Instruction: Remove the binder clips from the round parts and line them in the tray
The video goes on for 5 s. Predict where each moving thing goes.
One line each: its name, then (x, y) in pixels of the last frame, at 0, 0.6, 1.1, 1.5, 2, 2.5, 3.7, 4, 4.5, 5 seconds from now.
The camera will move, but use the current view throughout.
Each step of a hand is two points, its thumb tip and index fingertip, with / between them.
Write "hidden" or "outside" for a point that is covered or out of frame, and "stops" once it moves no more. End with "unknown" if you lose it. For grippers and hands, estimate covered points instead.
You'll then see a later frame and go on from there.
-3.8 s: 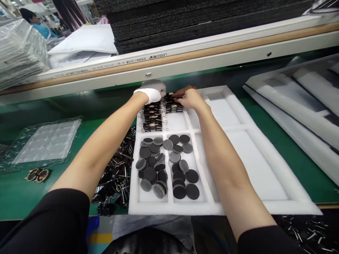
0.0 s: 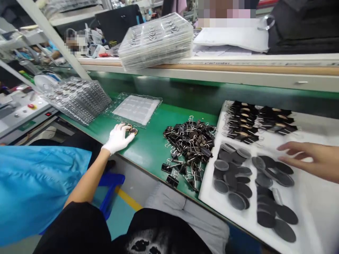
gold round part: (133, 131) (162, 142) (161, 133) (211, 159) (245, 154) (252, 147) (253, 147) (253, 146) (274, 160) (265, 154)
dark gray round disc: hidden (274, 167) (289, 166) (205, 162) (236, 163) (236, 159) (237, 156) (236, 157) (264, 168) (251, 164)
black binder clip: hidden hidden hidden hidden hidden (216, 144) (221, 154) (220, 156) (254, 173) (236, 169)
left hand: (132, 132)/(129, 126) (163, 147)/(161, 137) (164, 140)/(160, 134) (205, 166)/(206, 155) (208, 144)/(203, 141) (217, 142)/(201, 146) (207, 152)/(188, 151) (210, 156)/(190, 157) (199, 134)/(187, 136) (191, 122)/(181, 128)

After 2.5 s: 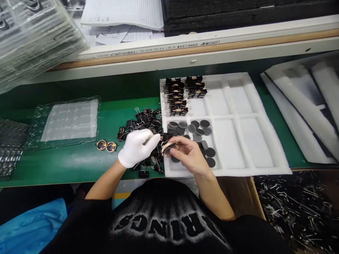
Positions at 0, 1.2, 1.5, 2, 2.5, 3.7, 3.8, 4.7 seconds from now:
gold round part: (168, 147) (172, 142) (171, 142) (188, 140) (180, 145) (163, 152) (165, 150) (174, 152)
dark gray round disc: (170, 149) (171, 144) (171, 146) (189, 142) (180, 147) (163, 154) (165, 152) (174, 155)
black binder clip: (157, 140) (163, 146) (163, 147) (186, 148) (174, 155) (159, 160) (162, 159) (180, 155)
black binder clip: hidden hidden hidden hidden hidden (153, 147) (154, 147) (162, 148)
left hand: (157, 137)/(148, 147) (153, 150)/(139, 158) (157, 152)/(143, 160) (147, 129)/(138, 135) (134, 125)/(128, 134) (150, 147)/(141, 155) (150, 147)/(139, 154) (161, 154)/(149, 155)
right hand: (169, 150)/(168, 144) (170, 146)/(170, 139) (167, 147)/(168, 141) (190, 137)/(184, 137) (176, 145)/(173, 143) (160, 155)/(157, 152) (161, 153)/(158, 150) (166, 156)/(163, 152)

